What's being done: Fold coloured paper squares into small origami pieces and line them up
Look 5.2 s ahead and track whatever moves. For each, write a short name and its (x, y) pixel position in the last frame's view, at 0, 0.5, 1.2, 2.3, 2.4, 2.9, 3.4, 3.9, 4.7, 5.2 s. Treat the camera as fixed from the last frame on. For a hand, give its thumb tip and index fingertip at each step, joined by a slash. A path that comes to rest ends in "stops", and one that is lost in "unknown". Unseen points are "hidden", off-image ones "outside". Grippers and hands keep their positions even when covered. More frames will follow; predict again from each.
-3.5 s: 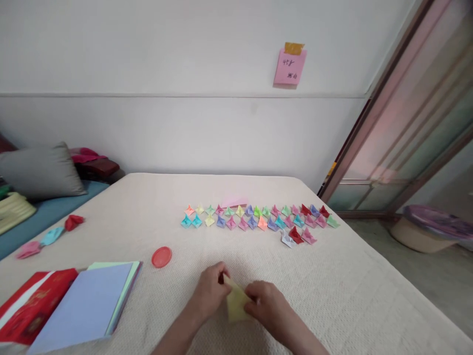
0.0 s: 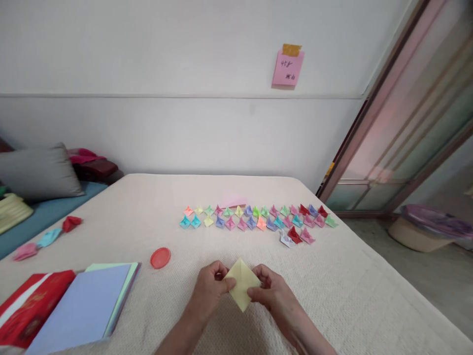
left hand: (237, 280)/(226, 282) (240, 286)/(234, 267) (242, 285)/(242, 266) (238, 288)/(244, 293) (237, 288)/(242, 292) (240, 283)/(241, 263) (241, 283)/(240, 286) (244, 286)/(242, 282) (233, 285)/(241, 287) (232, 284)/(238, 287)
right hand: (251, 290)/(252, 282) (253, 286)/(253, 278) (257, 286)/(254, 284) (254, 289)/(255, 269) (255, 289)/(254, 269) (255, 290)/(256, 294) (253, 290)/(250, 275) (248, 285)/(246, 289) (259, 293)/(250, 290) (258, 298)/(246, 292)

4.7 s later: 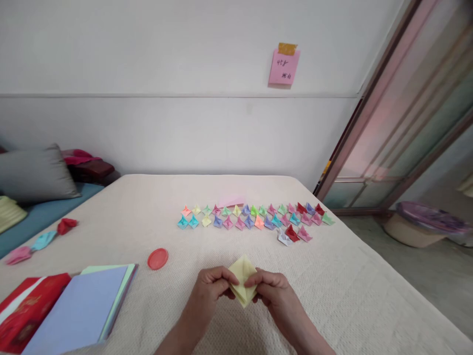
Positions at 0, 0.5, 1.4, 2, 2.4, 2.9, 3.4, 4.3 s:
left hand: (231, 284)/(238, 286) (229, 283)/(236, 287) (236, 283)/(238, 280) (238, 289)/(240, 286) (242, 289)/(241, 287) (243, 292)/(244, 290) (242, 293)/(244, 298) (244, 299)/(244, 292)
right hand: (257, 292)/(247, 289) (256, 297)/(244, 291) (254, 288)/(247, 282) (254, 288)/(248, 288) (255, 286)/(250, 287) (258, 289)/(253, 289) (248, 281)/(254, 289) (250, 284)/(248, 285)

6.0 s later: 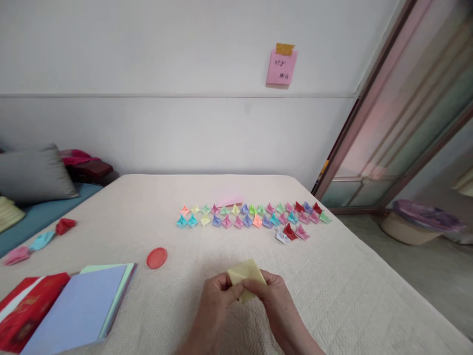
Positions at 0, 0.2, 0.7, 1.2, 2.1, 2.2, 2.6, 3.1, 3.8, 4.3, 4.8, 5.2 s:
pale yellow origami paper: (245, 278) (238, 271) (233, 270) (241, 299) (242, 284) (242, 279) (242, 276) (242, 279) (239, 285) (242, 291) stops
left hand: (245, 281)/(246, 282) (236, 274)/(236, 279) (229, 266)/(230, 270) (239, 280)/(234, 265) (243, 290)/(242, 274) (241, 288)/(240, 272) (234, 281)/(240, 273) (235, 280)/(237, 285) (241, 282)/(239, 287) (246, 288)/(241, 292) (244, 287)/(239, 292) (242, 284)/(239, 289)
right hand: (246, 281)/(244, 284) (246, 278)/(254, 292) (257, 262)/(247, 265) (252, 295)/(244, 273) (251, 281)/(250, 274) (251, 283)/(250, 271) (250, 281)/(249, 274) (250, 282)/(252, 283) (249, 276)/(250, 282) (244, 285)/(249, 293) stops

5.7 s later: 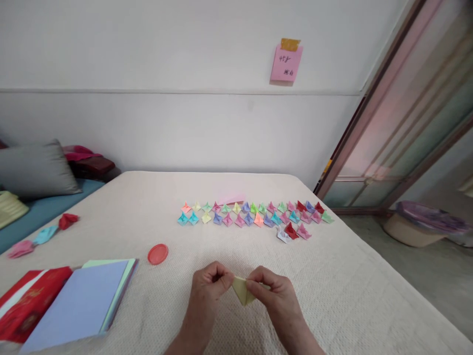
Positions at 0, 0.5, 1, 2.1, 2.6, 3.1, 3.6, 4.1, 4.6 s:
pale yellow origami paper: (243, 289) (247, 280) (241, 269) (247, 287) (244, 283) (244, 283) (242, 287) (243, 282) (243, 281)
left hand: (233, 273)/(227, 286) (253, 292)/(247, 297) (241, 275)/(238, 286) (251, 286)/(251, 273) (237, 270)/(239, 273) (240, 274)/(238, 265) (243, 279)/(239, 274) (238, 272)/(235, 273) (247, 288)/(242, 280)
right hand: (247, 281)/(250, 292) (252, 275)/(254, 283) (257, 276)/(253, 270) (249, 280)/(251, 291) (253, 279)/(257, 290) (250, 279)/(259, 290) (247, 287)/(249, 284) (248, 282)/(249, 278) (250, 277)/(253, 272)

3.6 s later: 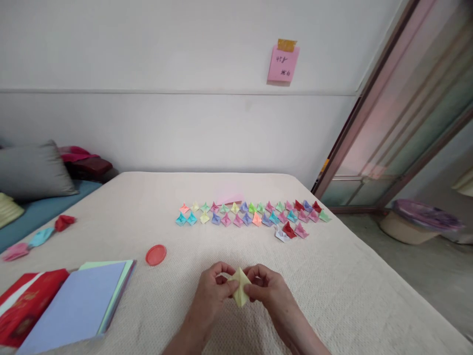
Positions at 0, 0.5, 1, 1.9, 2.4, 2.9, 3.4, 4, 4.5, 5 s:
pale yellow origami paper: (240, 287) (241, 281) (241, 280) (234, 291) (239, 279) (241, 280) (241, 275) (241, 277) (243, 280) (237, 279)
left hand: (241, 278)/(236, 274) (236, 271)/(233, 272) (245, 287)/(239, 280) (234, 273)/(231, 283) (238, 281)/(235, 278) (236, 280)/(238, 279) (236, 284)/(237, 284) (238, 279)/(234, 272) (235, 274)/(236, 266) (233, 272)/(230, 258)
right hand: (245, 287)/(246, 284) (246, 282)/(247, 277) (247, 276)/(251, 271) (241, 288)/(241, 277) (245, 281)/(248, 276) (247, 279)/(250, 281) (253, 285)/(249, 285) (248, 282)/(255, 277) (242, 283)/(248, 277) (243, 280)/(248, 276)

